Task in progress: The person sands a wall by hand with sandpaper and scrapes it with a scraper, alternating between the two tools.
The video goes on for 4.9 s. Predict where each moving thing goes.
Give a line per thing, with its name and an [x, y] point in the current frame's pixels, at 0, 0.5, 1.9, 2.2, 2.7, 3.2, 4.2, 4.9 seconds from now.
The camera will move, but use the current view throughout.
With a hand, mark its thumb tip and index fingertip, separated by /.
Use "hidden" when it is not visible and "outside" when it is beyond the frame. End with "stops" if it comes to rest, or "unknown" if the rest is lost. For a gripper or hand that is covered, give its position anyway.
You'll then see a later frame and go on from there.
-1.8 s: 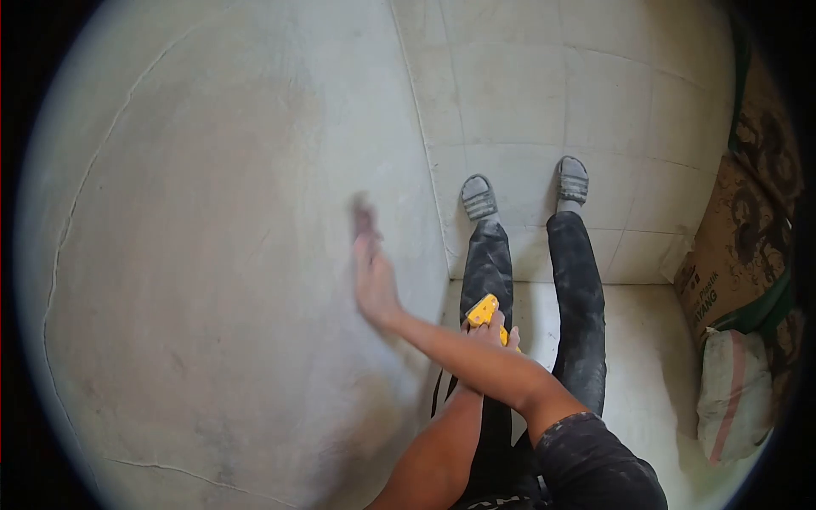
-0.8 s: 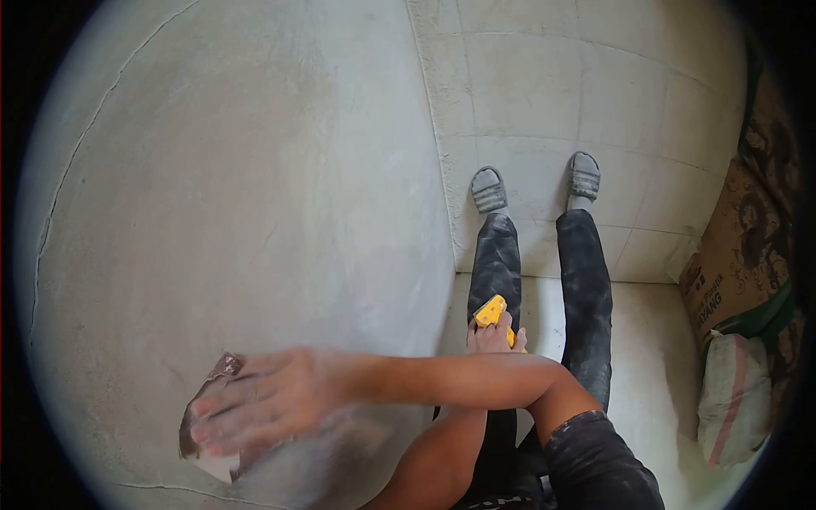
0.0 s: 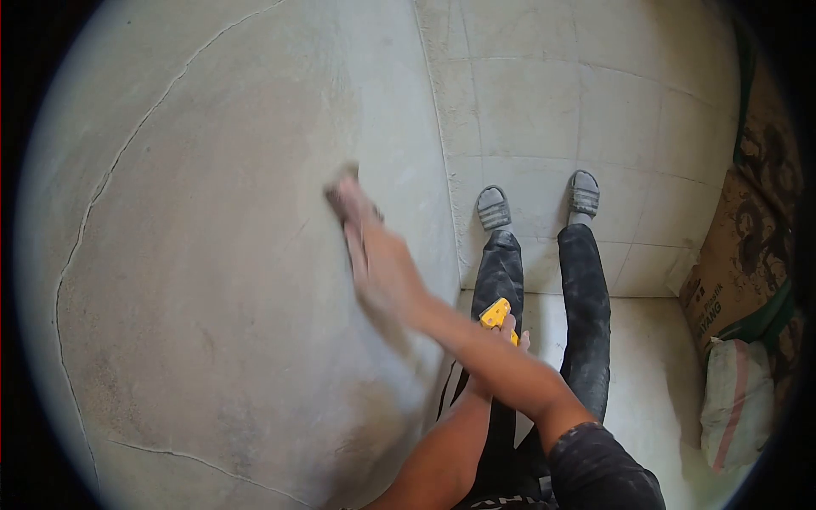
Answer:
folded brown sandpaper: [344, 191] [329, 230] [347, 154] [351, 156] [359, 248] [359, 178] [354, 161] [355, 201]
right hand: [343, 243]/[336, 195] [335, 266]/[320, 223] [349, 207]/[344, 167] [358, 194]/[355, 151] [365, 280]/[353, 240] [370, 220]/[376, 173] [364, 190]/[378, 146] [366, 212]/[372, 171]

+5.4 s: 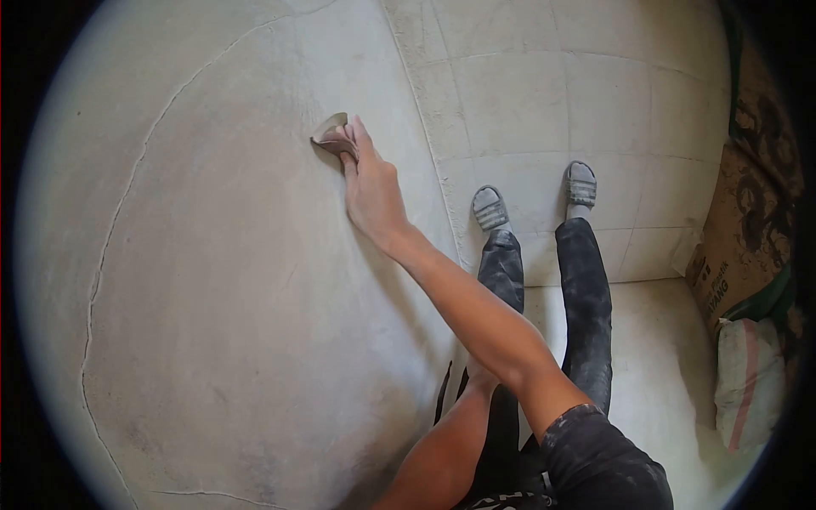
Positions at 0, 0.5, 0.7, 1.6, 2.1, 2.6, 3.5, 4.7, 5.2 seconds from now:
folded brown sandpaper: [333, 135] [354, 282] [328, 145] [316, 138] [334, 241] [256, 83] [330, 124] [383, 135] [341, 109]
left hand: [535, 342]/[523, 327] [522, 339]/[506, 323] [522, 342]/[512, 323] [521, 334]/[506, 322] [523, 336]/[506, 320] [525, 333]/[509, 313] [529, 336]/[519, 313] [515, 345]/[509, 330] unknown
right hand: [345, 171]/[354, 131] [359, 278]/[355, 238] [346, 175]/[347, 135] [320, 179]/[310, 143] [329, 289]/[307, 254] [260, 128]/[248, 90] [336, 164]/[331, 121] [379, 142]/[370, 135] [353, 154]/[334, 116]

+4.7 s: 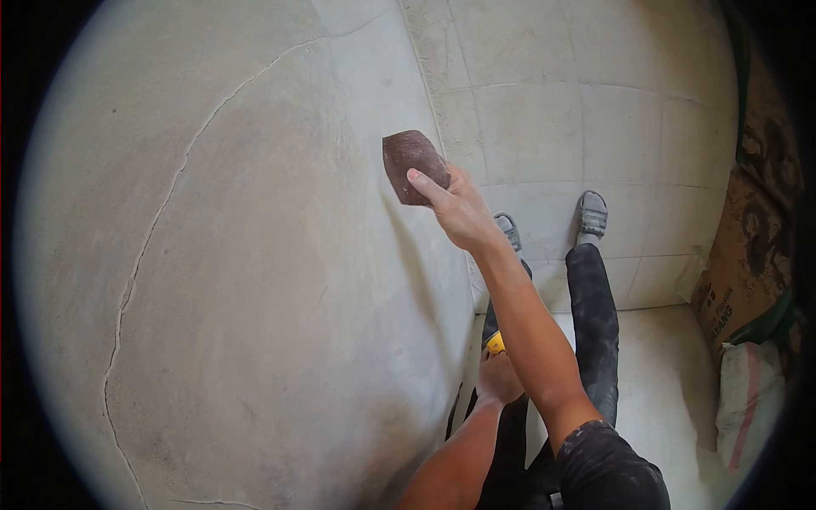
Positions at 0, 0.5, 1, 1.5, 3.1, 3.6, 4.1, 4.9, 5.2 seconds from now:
folded brown sandpaper: [413, 166] [371, 136] [370, 153] [362, 168] [365, 174] [366, 152] [363, 125] [372, 162] [369, 158]
right hand: [410, 173]/[400, 165] [381, 182]/[364, 143] [377, 178]/[365, 148] [369, 178]/[360, 143] [373, 189]/[358, 151] [382, 191]/[361, 145] [379, 165]/[358, 119] [382, 184]/[359, 144] [383, 180]/[355, 137]

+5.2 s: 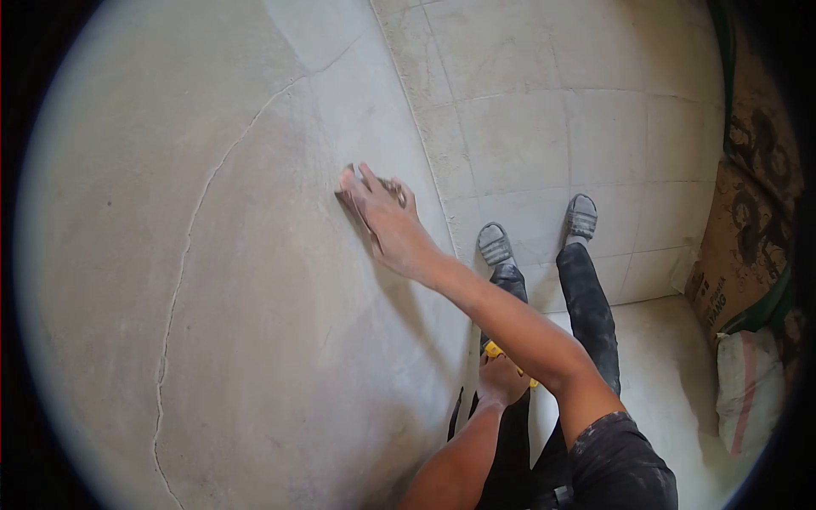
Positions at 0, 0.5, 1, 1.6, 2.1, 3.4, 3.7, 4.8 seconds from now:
folded brown sandpaper: [358, 195] [356, 195] [357, 172] [335, 111] [327, 82] [290, 351] [353, 164] [365, 265]
yellow-handled scraper: [493, 349] [491, 352] [492, 351] [494, 349] [488, 348] [509, 342] [508, 344] [505, 353]
left hand: [529, 365]/[517, 359] [531, 365]/[524, 350] [526, 370]/[520, 353] [522, 367]/[509, 355] [518, 365]/[509, 355] [523, 340]/[508, 320] [528, 343]/[514, 324] [533, 375]/[520, 360]
right hand: [373, 215]/[344, 176] [372, 217]/[345, 174] [376, 199]/[351, 159] [353, 137]/[326, 95] [339, 106]/[322, 74] [302, 382]/[258, 351] [343, 184]/[349, 152] [367, 290]/[359, 249]

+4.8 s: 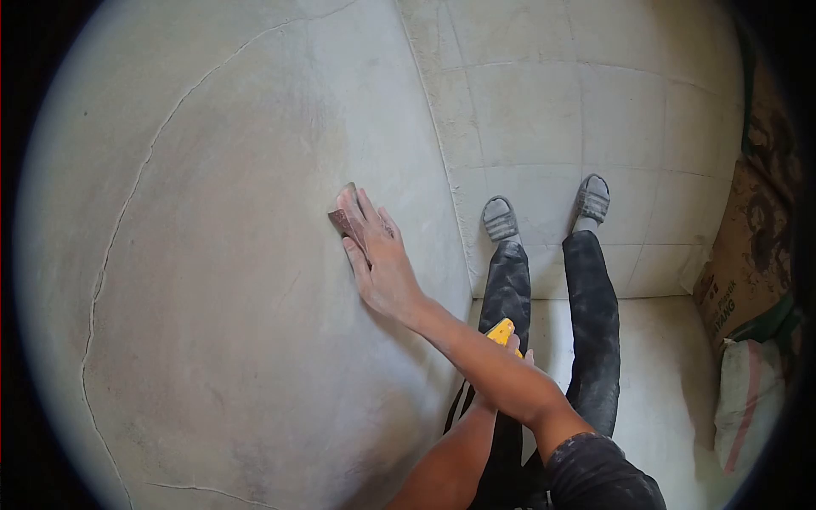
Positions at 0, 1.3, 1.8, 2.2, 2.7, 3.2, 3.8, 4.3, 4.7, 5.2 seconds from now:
folded brown sandpaper: [348, 214] [356, 283] [353, 246] [347, 243] [344, 268] [406, 240] [379, 218] [370, 238] [371, 236] [375, 227]
right hand: [348, 242]/[342, 196] [358, 310]/[352, 268] [356, 274]/[351, 237] [360, 264]/[345, 236] [353, 278]/[338, 253] [411, 237]/[398, 223] [375, 253]/[357, 225] [368, 283]/[341, 238] [374, 273]/[349, 226] [372, 266]/[350, 224]

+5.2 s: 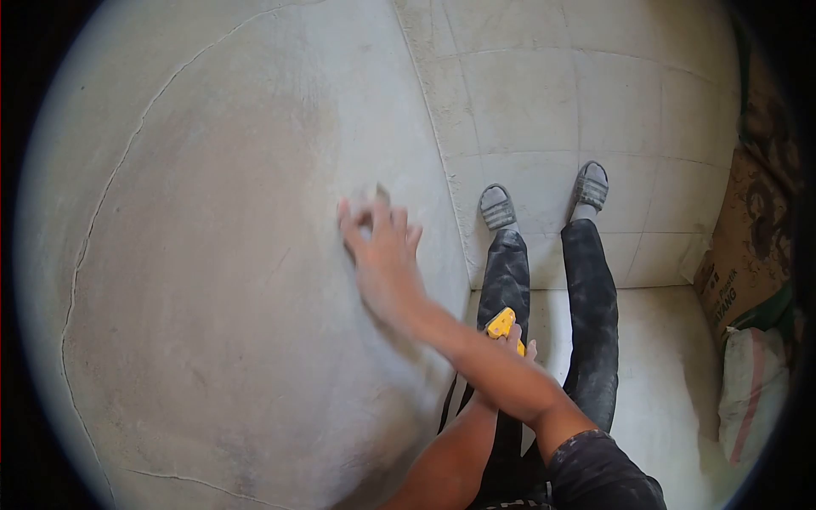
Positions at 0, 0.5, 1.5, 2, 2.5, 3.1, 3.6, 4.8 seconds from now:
folded brown sandpaper: [369, 208] [364, 206] [364, 204] [363, 201] [362, 199] [339, 148] [358, 156] [357, 147]
right hand: [366, 248]/[343, 205] [363, 258]/[336, 208] [359, 243]/[340, 191] [355, 241]/[334, 191] [358, 244]/[332, 200] [340, 181]/[319, 133] [348, 205]/[328, 155] [352, 185]/[341, 139]

